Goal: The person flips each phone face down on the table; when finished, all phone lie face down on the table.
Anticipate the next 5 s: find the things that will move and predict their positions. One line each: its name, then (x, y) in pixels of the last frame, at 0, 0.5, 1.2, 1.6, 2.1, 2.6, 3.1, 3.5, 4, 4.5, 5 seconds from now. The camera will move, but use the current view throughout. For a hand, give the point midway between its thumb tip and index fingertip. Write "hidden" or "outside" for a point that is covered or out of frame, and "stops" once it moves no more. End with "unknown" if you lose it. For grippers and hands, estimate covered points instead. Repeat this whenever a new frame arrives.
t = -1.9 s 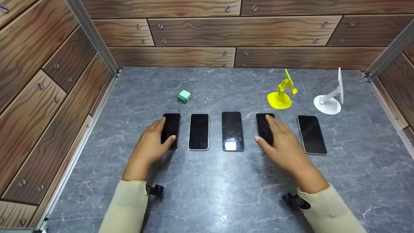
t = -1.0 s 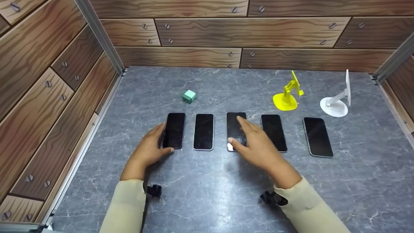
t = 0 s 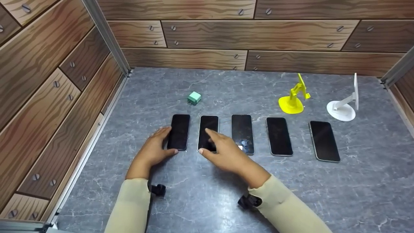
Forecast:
left hand: (181, 140) (182, 141) (181, 141) (181, 142) (181, 142) (182, 141) (180, 142) (180, 143) (180, 136) (182, 111) (182, 113)
right hand: (209, 140) (202, 140) (192, 143) (190, 144) (190, 143) (190, 140) (188, 139) (187, 146) (189, 144) (188, 144) (187, 147)

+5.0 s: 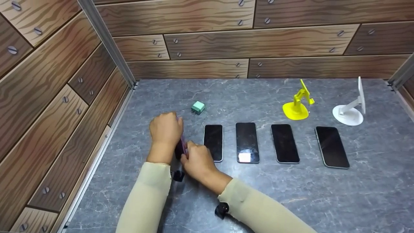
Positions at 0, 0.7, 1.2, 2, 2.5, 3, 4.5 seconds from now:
pink phone: (181, 141) (174, 145) (169, 141) (170, 144) (172, 145) stops
left hand: (186, 123) (172, 127) (166, 124) (170, 126) (174, 131) (173, 133) (174, 135)

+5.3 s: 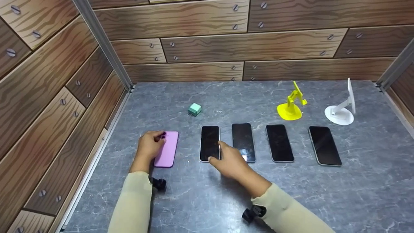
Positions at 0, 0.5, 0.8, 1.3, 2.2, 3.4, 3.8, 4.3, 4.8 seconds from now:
left hand: (171, 137) (171, 137) (181, 135) (210, 149) (212, 153) (212, 153) (212, 153) (214, 127) (214, 126)

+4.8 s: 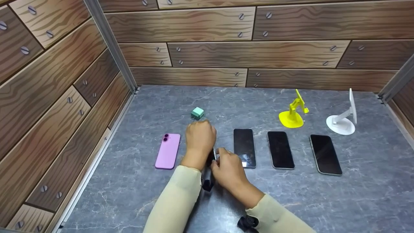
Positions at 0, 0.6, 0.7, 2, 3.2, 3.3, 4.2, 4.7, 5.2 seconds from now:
left hand: (215, 130) (207, 128) (206, 128) (206, 138) (207, 142) stops
right hand: (221, 158) (214, 162) (214, 162) (219, 162) (217, 165) (217, 165) (216, 165) (237, 159) (257, 160)

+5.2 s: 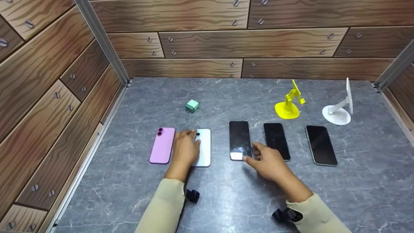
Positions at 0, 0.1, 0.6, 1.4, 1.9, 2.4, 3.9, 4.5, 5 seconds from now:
left hand: (204, 137) (204, 137) (204, 136) (241, 142) (241, 146) (240, 146) (245, 120) (236, 122) (232, 125)
right hand: (253, 152) (253, 153) (252, 153) (254, 153) (254, 152) (254, 146) (255, 150) (246, 155) (245, 161)

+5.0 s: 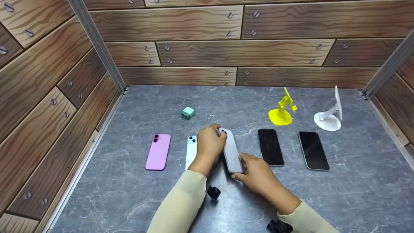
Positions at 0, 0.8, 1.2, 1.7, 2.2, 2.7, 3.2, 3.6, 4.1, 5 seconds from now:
left hand: (227, 131) (230, 136) (231, 141) (231, 144) (233, 147) (233, 147) (233, 147) (233, 147) (244, 142) (269, 146)
right hand: (240, 167) (243, 169) (247, 166) (248, 165) (249, 164) (252, 165) (285, 157) (283, 161) stops

